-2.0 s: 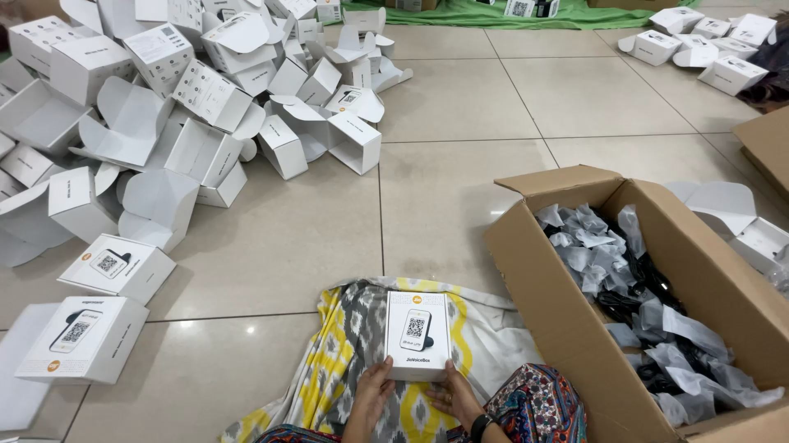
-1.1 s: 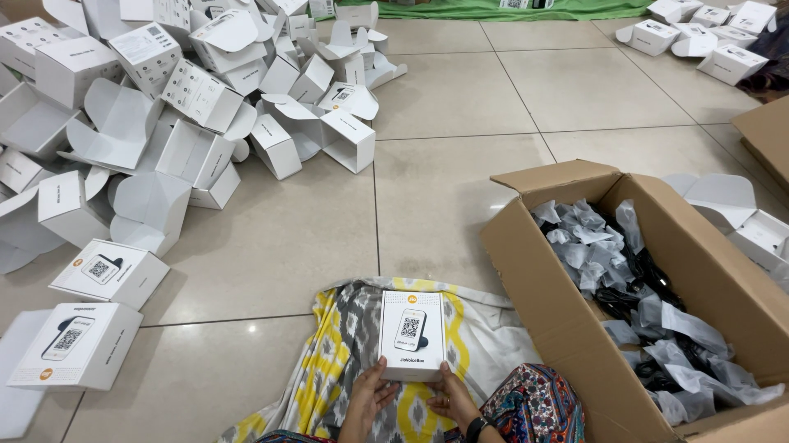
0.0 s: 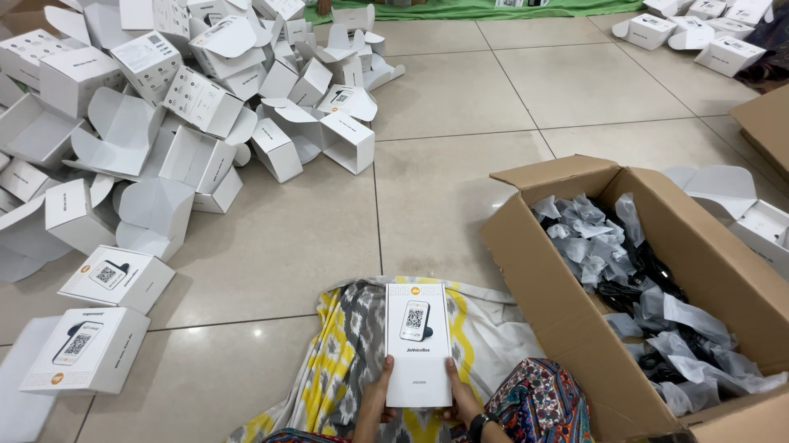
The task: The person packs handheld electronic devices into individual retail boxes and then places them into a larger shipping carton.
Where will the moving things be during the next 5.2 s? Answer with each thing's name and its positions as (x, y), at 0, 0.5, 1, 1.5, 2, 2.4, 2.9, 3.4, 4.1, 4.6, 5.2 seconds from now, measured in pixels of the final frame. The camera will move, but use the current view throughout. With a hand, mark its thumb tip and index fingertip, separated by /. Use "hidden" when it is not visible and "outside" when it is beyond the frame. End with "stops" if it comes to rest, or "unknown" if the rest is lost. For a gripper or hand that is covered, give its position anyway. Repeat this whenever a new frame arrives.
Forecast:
white retail box with hinged lid: (417, 337) (421, 326) (422, 334) (429, 333) (435, 305) (424, 307) (429, 306) (436, 341) (430, 348) stops
left hand: (388, 356)/(395, 393) (385, 362)/(397, 369) (372, 365)/(387, 373) (397, 374)/(406, 387) (441, 392)/(437, 371) (424, 383)/(417, 357) (420, 379)/(414, 359) (411, 384)/(405, 385) (421, 341)/(396, 322) (439, 327)/(423, 297) (440, 362)/(427, 327)
right hand: (450, 357)/(435, 392) (470, 355)/(451, 361) (446, 356)/(430, 355) (453, 343)/(431, 336) (463, 336)/(435, 337) (428, 317)/(431, 302) (406, 311)/(433, 283) (421, 373)/(415, 354) (428, 402)/(420, 382) (434, 399)/(429, 389) (432, 403)/(434, 401)

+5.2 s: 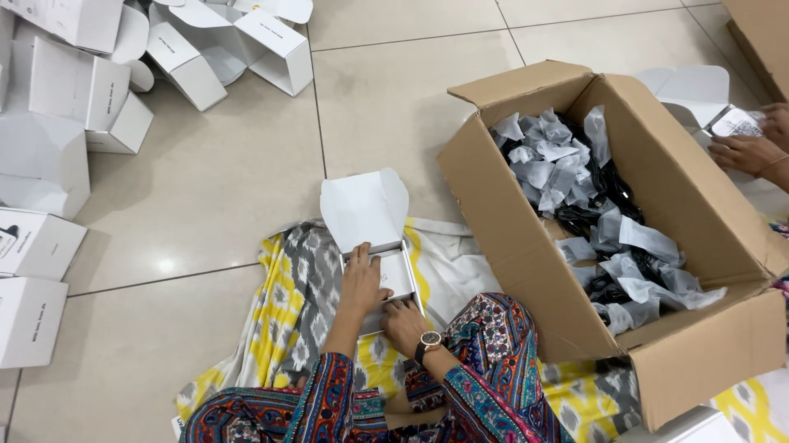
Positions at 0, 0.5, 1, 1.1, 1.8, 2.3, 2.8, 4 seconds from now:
left hand: (390, 294)/(376, 260) (385, 299)/(391, 296) (393, 305)/(393, 295) (390, 308)/(391, 307) (389, 305)/(391, 304) (408, 296)/(392, 300) (396, 290)/(391, 297) (600, 263)/(588, 261)
right hand: (384, 332)/(386, 330) (381, 333)/(390, 333) (381, 334)/(389, 328) (381, 334)/(386, 330) (381, 340)/(390, 339) (382, 335)/(387, 332) (383, 341)/(392, 336) (559, 284)/(561, 267)

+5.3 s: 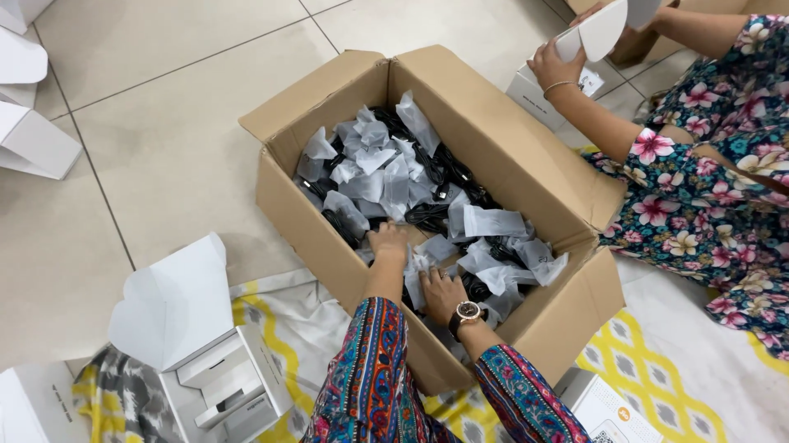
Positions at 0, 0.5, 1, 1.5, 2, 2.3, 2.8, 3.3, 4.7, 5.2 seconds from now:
coiled black cable: hidden hidden hidden hidden (388, 256) (392, 257) outside outside (209, 397) (216, 394)
power adapter in translucent wrap: hidden hidden hidden hidden (405, 239) (406, 222) outside outside outside outside
left hand: (404, 248)/(399, 232) (403, 251)/(401, 244) (419, 249)/(418, 243) (411, 246)/(399, 239) (413, 250)/(412, 250) (405, 239)/(386, 218) outside outside outside outside
right hand: (420, 309)/(423, 269) (423, 309)/(425, 277) (421, 308)/(427, 281) (420, 307)/(427, 284) (422, 305)/(426, 283) (419, 299)/(423, 282) (411, 284)/(407, 270) outside (226, 442)/(224, 390) (233, 438)/(231, 389)

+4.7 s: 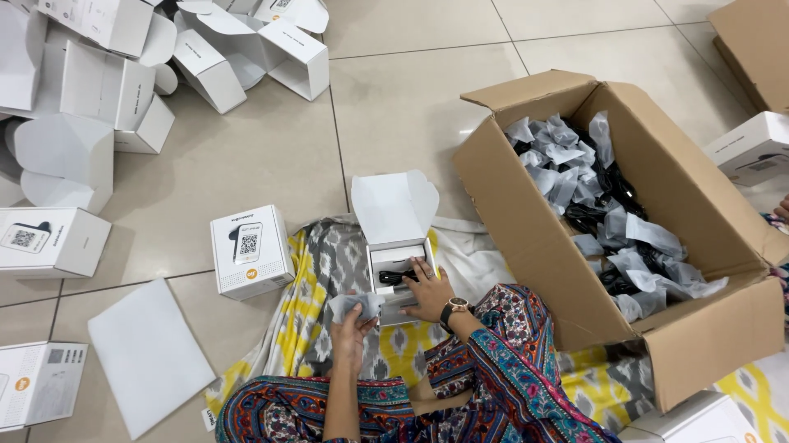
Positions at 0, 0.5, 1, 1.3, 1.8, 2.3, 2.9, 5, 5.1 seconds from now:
coiled black cable: (397, 277) (399, 278) (400, 275) (400, 275) (416, 273) (415, 278) (417, 276) (417, 267) (417, 267)
power adapter in translucent wrap: (355, 308) (365, 313) (368, 311) (376, 308) (402, 277) (405, 282) (407, 280) (401, 271) (400, 268)
left hand: (359, 306)/(359, 299) (339, 306)/(357, 292) (366, 310)/(374, 295) (375, 312)/(374, 293) (402, 290)/(399, 260) (396, 295)/(409, 268) (398, 293)/(407, 271) (400, 280)/(391, 260) (398, 278)/(389, 260)
right hand: (401, 313)/(406, 277) (404, 314)/(407, 280) (404, 308)/(407, 278) (405, 309)/(407, 279) (408, 314)/(411, 292) (405, 316)/(414, 270) (406, 316)/(415, 284) (754, 144)/(722, 134) (760, 138)/(726, 129)

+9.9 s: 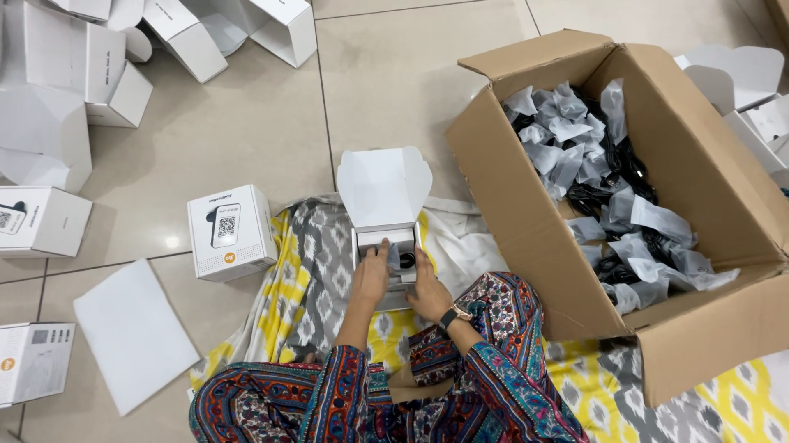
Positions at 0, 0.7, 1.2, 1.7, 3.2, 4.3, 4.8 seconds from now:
left hand: (388, 269)/(383, 239) (385, 280)/(383, 274) (386, 252)/(378, 250) (387, 248)/(382, 246) (374, 289)/(382, 240) (378, 238)/(367, 248) (371, 221)/(360, 236)
right hand: (405, 295)/(421, 245) (396, 289)/(430, 244) (402, 283)/(429, 245) (402, 284)/(430, 242) (396, 283)/(414, 248) (426, 269)/(420, 248) (422, 285)/(418, 249)

